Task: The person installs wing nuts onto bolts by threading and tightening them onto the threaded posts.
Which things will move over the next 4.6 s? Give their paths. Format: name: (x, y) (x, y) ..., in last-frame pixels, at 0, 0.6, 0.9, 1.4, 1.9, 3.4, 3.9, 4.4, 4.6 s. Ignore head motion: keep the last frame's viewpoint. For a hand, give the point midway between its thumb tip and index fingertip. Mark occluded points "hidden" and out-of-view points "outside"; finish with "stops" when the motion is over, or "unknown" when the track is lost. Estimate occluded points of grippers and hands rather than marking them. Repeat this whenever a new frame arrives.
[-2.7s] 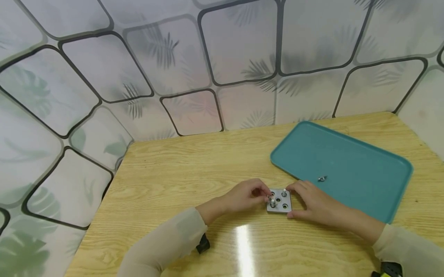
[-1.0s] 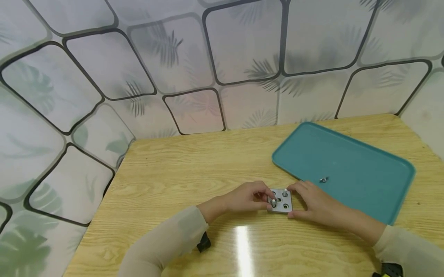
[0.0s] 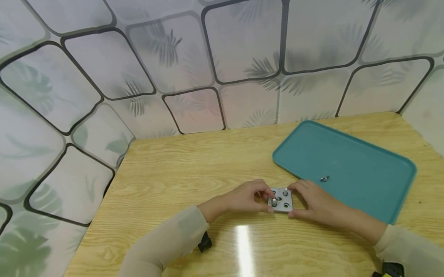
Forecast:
left hand: (273, 204) (269, 196) (270, 200) (272, 198) (273, 201) (273, 198) (271, 195) (274, 203) (273, 196)

